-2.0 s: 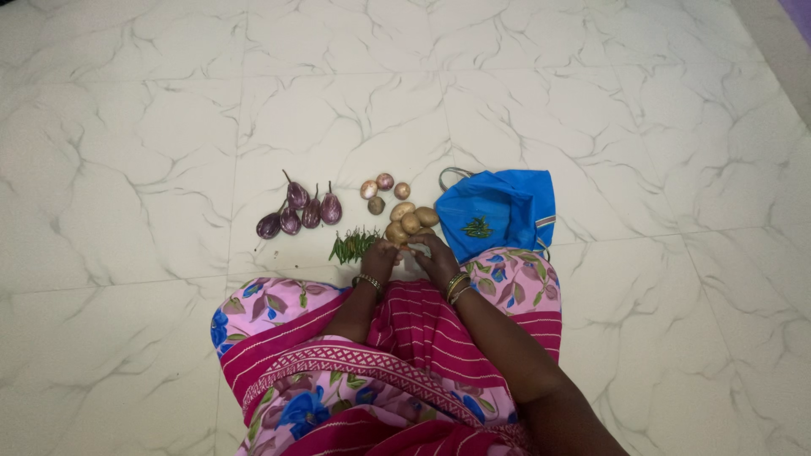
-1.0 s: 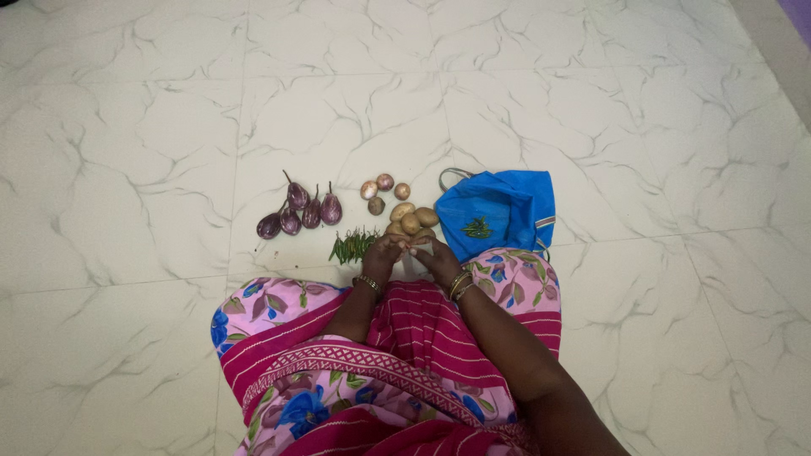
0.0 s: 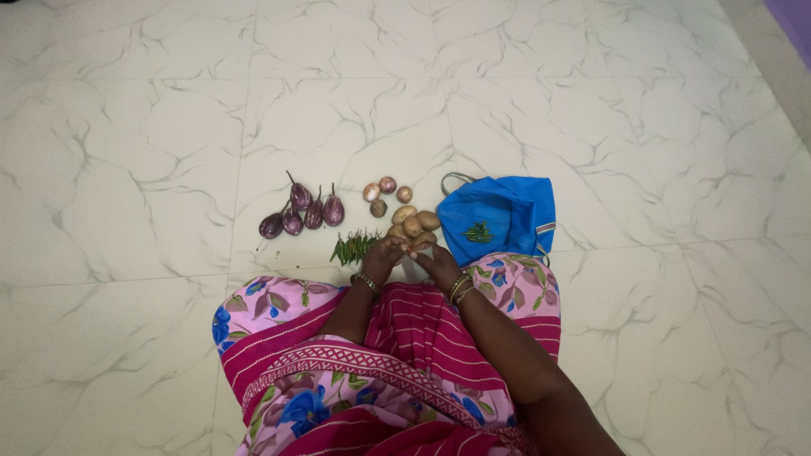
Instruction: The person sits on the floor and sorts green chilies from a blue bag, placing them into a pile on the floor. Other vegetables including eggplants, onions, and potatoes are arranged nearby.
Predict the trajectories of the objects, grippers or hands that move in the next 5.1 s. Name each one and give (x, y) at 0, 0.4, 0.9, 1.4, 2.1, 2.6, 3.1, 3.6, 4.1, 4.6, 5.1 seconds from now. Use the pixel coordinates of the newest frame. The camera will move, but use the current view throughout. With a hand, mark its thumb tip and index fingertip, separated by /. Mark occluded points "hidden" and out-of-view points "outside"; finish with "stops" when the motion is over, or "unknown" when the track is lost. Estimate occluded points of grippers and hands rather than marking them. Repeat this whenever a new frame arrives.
small white wiping cloth: (417, 261) (415, 259) (422, 258) (516, 228) (501, 220) (491, 215) (470, 250) (452, 264) (441, 248) (420, 260) (429, 259)
orange-red chili: (408, 250) (346, 237) (366, 236) (386, 235) stops
green chili: hidden hidden hidden hidden hidden hidden (450, 245) (439, 254) (429, 250) (411, 260) hidden
left hand: (403, 248)/(405, 247) (345, 228)/(344, 234) (347, 243)/(341, 247) (337, 253)/(335, 248) (336, 236)/(338, 236) (349, 239)/(351, 236) (431, 275)/(432, 262) (440, 265)/(436, 257) (422, 259)/(423, 263) (414, 261)/(414, 264) (419, 295)/(415, 291)
right hand: (413, 254)/(413, 256) (413, 257)/(413, 255) (416, 252)/(414, 251) (522, 230)/(525, 212) (473, 243)/(473, 232) (495, 207)/(484, 200) (473, 244)/(466, 236) (455, 256)/(445, 249) (442, 247)/(438, 228) (418, 264)/(410, 250) (429, 255)/(426, 240)

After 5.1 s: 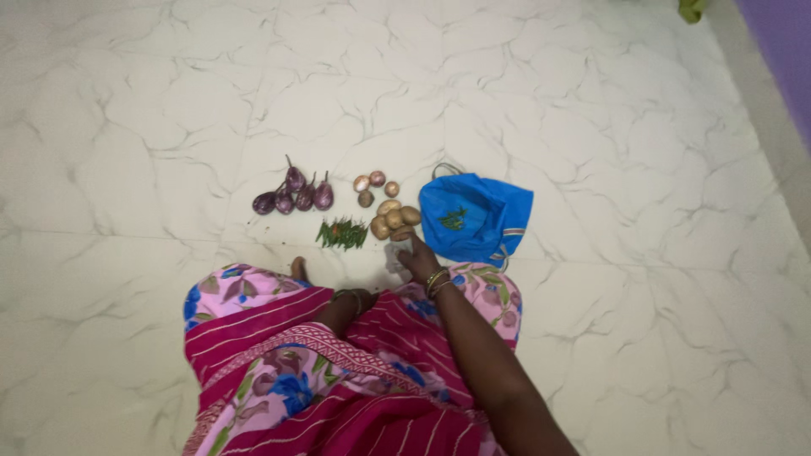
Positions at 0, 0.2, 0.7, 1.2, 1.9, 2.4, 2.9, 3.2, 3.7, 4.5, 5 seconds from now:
small white wiping cloth: (398, 257) (397, 250) (398, 259) (387, 263) (386, 269) (386, 270) (388, 270) (389, 269) (387, 271) (388, 272) (391, 265)
left hand: (386, 292)/(383, 288) (393, 297)/(390, 291) (387, 286)/(386, 276) (381, 259)/(386, 268) stops
right hand: (398, 254)/(397, 239) (394, 244)/(393, 233) (393, 247)/(395, 239) (382, 265)/(382, 255) (384, 267)/(382, 257) (384, 267)/(385, 258) (384, 267)/(383, 258) (384, 265)/(390, 259) (383, 266)/(389, 261) (384, 268)/(385, 263) (395, 263)/(390, 244)

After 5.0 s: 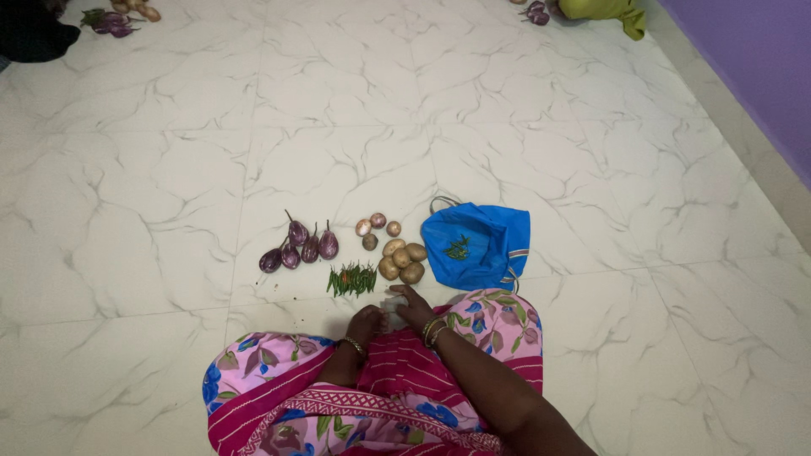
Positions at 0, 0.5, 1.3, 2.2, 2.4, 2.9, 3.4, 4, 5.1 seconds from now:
green chili: hidden hidden hidden (384, 312) (384, 313) (386, 309) (344, 286) hidden hidden
left hand: (383, 306)/(387, 308) (380, 307)/(383, 309) (381, 306)/(383, 307) (383, 307)/(384, 309) (388, 310)/(389, 312) (384, 308)/(388, 304) (348, 287)/(340, 291) (354, 283)/(342, 285) (372, 333)/(369, 326)
right hand: (397, 306)/(390, 288) (389, 315)/(382, 301) (388, 312)/(393, 302) (391, 315)/(396, 307) (392, 319)/(388, 309) (388, 311)/(394, 310) (388, 319)/(395, 320) (390, 317)/(389, 313) (435, 278)/(435, 275)

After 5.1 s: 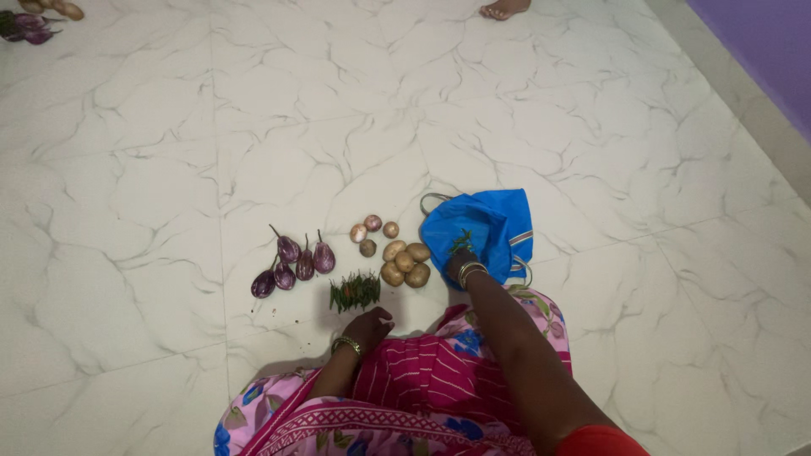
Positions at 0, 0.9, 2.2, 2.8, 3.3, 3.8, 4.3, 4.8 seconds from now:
small white wiping cloth: hidden hidden (464, 238) (468, 238) (403, 306) (440, 253) (491, 237) (400, 299)
left hand: (392, 326)/(387, 319) (399, 331)/(393, 322) (400, 332)/(396, 322) (401, 332)/(395, 321) (393, 308)/(395, 297) (385, 307)/(388, 302) (378, 298)/(386, 296) (391, 297)/(391, 297)
right hand: (446, 261)/(446, 257) (453, 265)/(454, 261) (463, 232)/(465, 226) (467, 230)/(460, 222) (399, 301)/(389, 296) (436, 249)/(437, 238) (491, 232)/(490, 223) (397, 299)/(392, 285)

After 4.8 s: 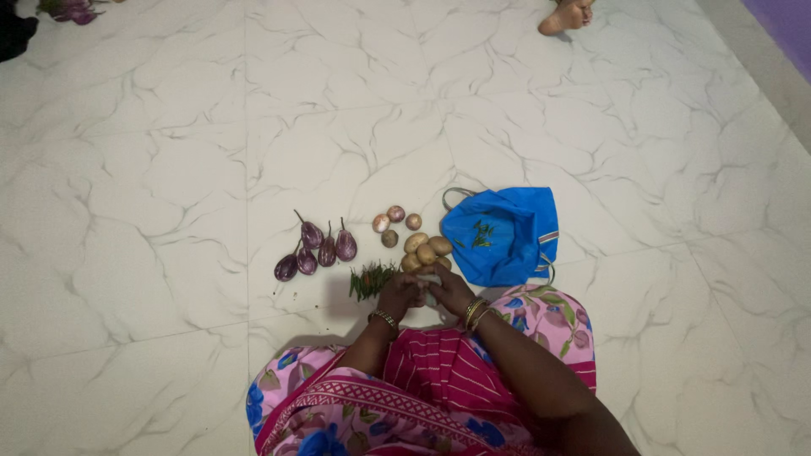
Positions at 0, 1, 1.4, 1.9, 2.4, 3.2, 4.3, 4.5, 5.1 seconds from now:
left hand: (419, 284)/(419, 285) (417, 275)/(418, 280) (416, 277)/(416, 278) (414, 275)/(413, 277) (412, 283)/(411, 280) (404, 280)/(402, 280) stops

